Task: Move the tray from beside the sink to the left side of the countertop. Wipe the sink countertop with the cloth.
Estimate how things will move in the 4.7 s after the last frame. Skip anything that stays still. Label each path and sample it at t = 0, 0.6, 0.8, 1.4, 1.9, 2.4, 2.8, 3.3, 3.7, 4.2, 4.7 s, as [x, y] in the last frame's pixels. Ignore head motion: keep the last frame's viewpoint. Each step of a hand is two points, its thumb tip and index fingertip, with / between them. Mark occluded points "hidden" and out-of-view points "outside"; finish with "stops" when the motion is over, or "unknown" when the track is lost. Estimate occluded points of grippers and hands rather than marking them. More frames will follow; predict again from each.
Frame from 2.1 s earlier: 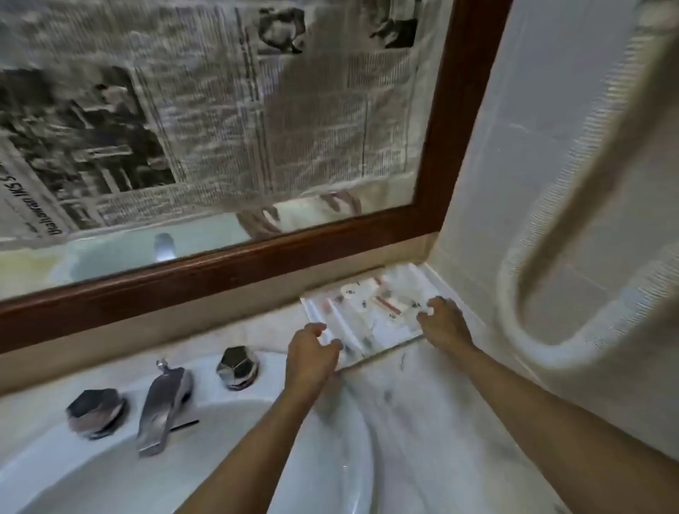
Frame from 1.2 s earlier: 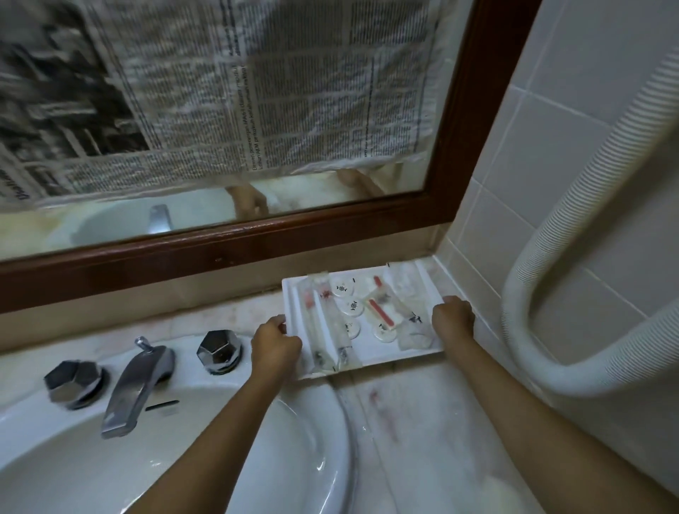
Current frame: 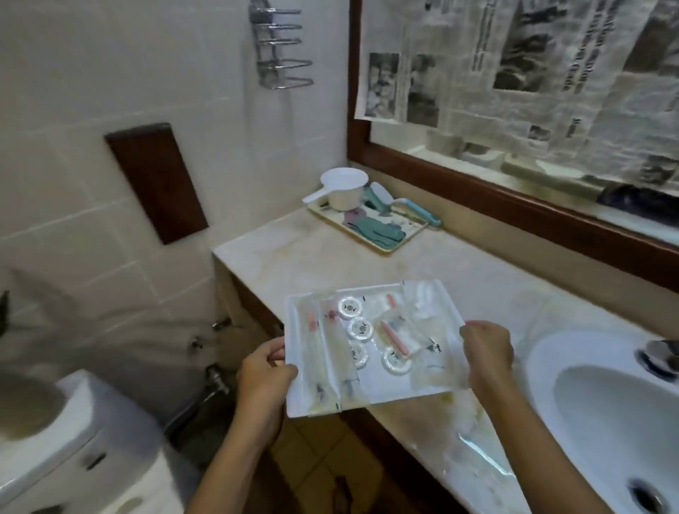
white tray of toiletries: [376, 346] [278, 265] [272, 256] stops
green cloth: [378, 230] [378, 230] [378, 230] [378, 230] [372, 226] [385, 213] [476, 298] [505, 306] [438, 291] [448, 281] [456, 311]
left hand: [293, 373]/[294, 342] [232, 287]/[231, 272] [232, 277]/[228, 265] [240, 265]/[223, 258] [316, 283]/[319, 275] [317, 285]/[320, 275] [333, 289]/[339, 279] [372, 279]/[376, 272] stops
right hand: [468, 342]/[466, 344] [320, 235]/[327, 236] [310, 226]/[317, 225] [316, 224]/[320, 218] [362, 235]/[374, 229] [387, 216]/[387, 223] [475, 293]/[475, 300] [484, 295]/[503, 289] [416, 287]/[429, 276] [432, 272]/[445, 264] [439, 297]/[455, 287]

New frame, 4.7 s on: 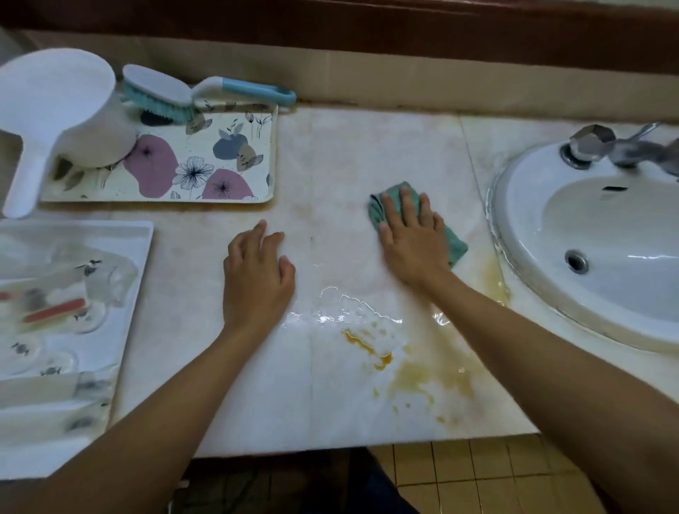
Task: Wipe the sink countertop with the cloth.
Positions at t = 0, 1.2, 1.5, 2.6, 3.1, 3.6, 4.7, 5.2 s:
green cloth: [414, 227] [425, 270] [371, 372] [424, 297] [455, 192] [421, 150] [437, 199] [442, 249]
left hand: [280, 262]/[276, 239] [277, 264]/[277, 241] [275, 263]/[275, 237] [320, 242]/[328, 224] [336, 219]/[335, 200] [340, 220]/[336, 203] stops
right hand: [384, 222]/[389, 193] [392, 264]/[402, 233] [337, 391]/[330, 345] [387, 301]/[385, 267] [428, 188]/[433, 166] [395, 151]/[391, 130] [407, 193]/[417, 169] [412, 238]/[430, 212]

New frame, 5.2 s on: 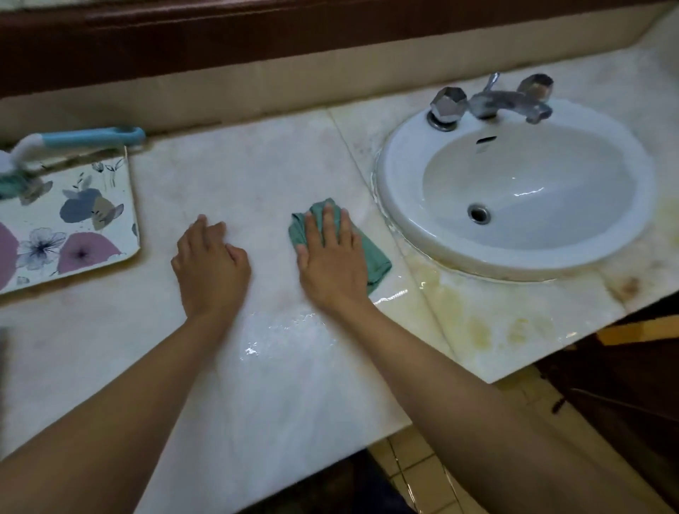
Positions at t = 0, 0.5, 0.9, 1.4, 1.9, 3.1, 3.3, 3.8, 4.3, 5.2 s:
green cloth: [337, 246] [446, 335] [348, 269] [521, 362] [363, 303] [465, 320] [539, 337] [625, 289] [676, 260] outside
left hand: [227, 251]/[219, 229] [262, 269]/[253, 241] [269, 276]/[256, 245] [271, 278]/[258, 250] [272, 276]/[258, 246] [273, 277]/[259, 249] [275, 272]/[259, 250] [556, 291]/[555, 272] [641, 212]/[636, 206] [676, 180]/[651, 158]
right hand: [305, 244]/[317, 213] [412, 323]/[428, 288] [316, 265]/[327, 233] [494, 341]/[510, 310] [330, 302]/[334, 267] [436, 312]/[438, 276] [521, 323]/[530, 290] [623, 286]/[606, 267] outside/[661, 228] outside

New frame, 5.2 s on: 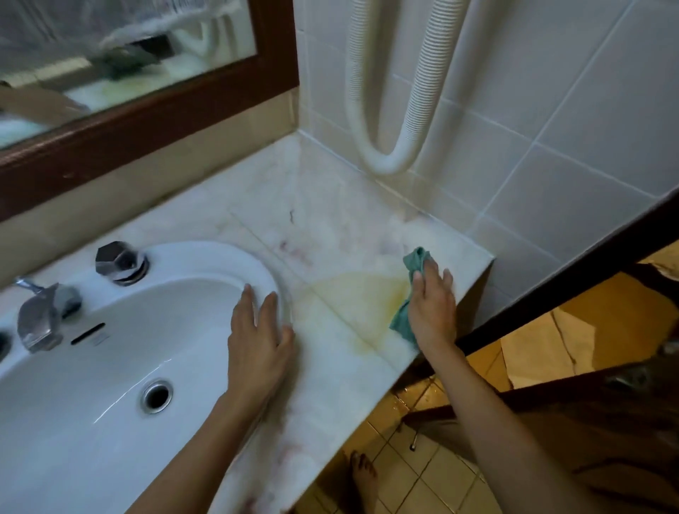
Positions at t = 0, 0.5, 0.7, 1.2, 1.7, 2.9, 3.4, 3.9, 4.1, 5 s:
green cloth: [416, 297] [356, 257] [354, 296] [372, 230] [290, 204] [399, 232] [437, 278] [444, 286] [456, 280] [364, 296]
left hand: [285, 327]/[272, 295] [285, 324]/[272, 293] [282, 316]/[274, 290] [279, 317]/[274, 290] [281, 316]/[277, 290] [282, 316]/[275, 293] [281, 320]/[276, 293] [281, 320]/[277, 293] [281, 319]/[276, 293] [242, 351]/[245, 335]
right hand: [419, 272]/[423, 259] [326, 255]/[324, 233] [325, 304]/[319, 276] [345, 222]/[350, 203] [265, 207]/[258, 191] [371, 225]/[374, 206] [411, 270]/[415, 246] [420, 277]/[423, 253] [441, 275]/[447, 253] [333, 303]/[322, 278]

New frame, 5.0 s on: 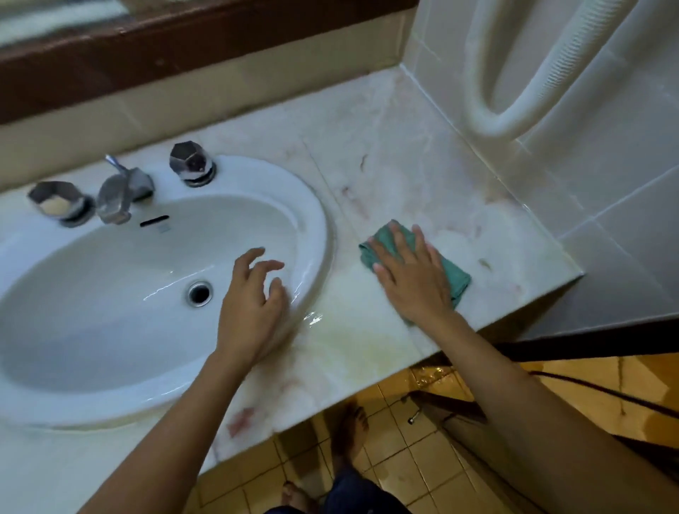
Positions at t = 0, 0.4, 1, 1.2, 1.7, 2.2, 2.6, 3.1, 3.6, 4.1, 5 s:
green cloth: [414, 267] [378, 234] [328, 361] [269, 423] [205, 459] [78, 463] outside outside [33, 493] [209, 472] [426, 206]
left hand: [277, 280]/[284, 266] [173, 342]/[183, 344] [97, 440]/[111, 422] outside outside outside outside outside outside outside [273, 287]/[277, 267]
right hand: [379, 263]/[376, 235] [347, 235]/[345, 206] [292, 358]/[309, 312] [233, 422]/[249, 373] [172, 467]/[172, 418] [38, 472]/[5, 443] outside outside outside [198, 482]/[198, 425] [398, 190]/[422, 167]

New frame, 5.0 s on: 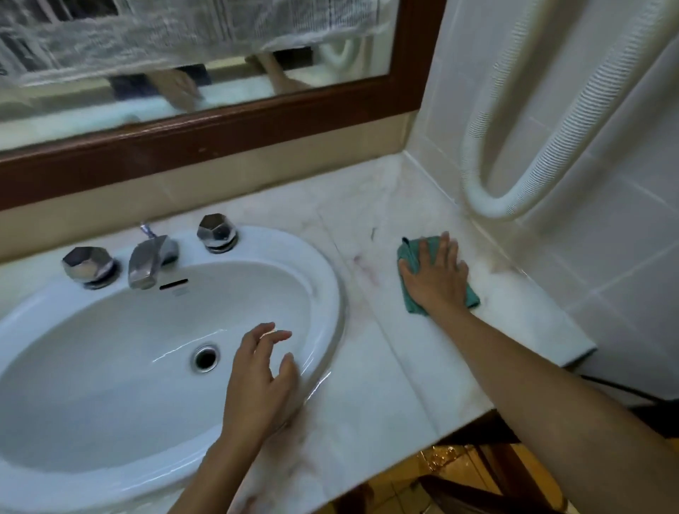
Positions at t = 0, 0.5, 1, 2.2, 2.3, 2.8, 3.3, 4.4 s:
green cloth: [433, 276] [375, 280] [353, 429] [147, 334] [143, 325] [129, 351] [214, 368] [426, 231]
left hand: [285, 356]/[290, 335] [293, 353]/[298, 350] [240, 424]/[258, 411] [128, 326]/[120, 308] [115, 328]/[116, 318] [132, 389]/[92, 384] [193, 376]/[198, 337] [334, 274]/[314, 251]
right hand: [406, 260]/[427, 240] [346, 270]/[348, 245] [322, 404]/[326, 363] [127, 380]/[149, 359] [143, 348]/[149, 346] [152, 344]/[152, 331] [188, 397]/[192, 379] [402, 226]/[409, 207]

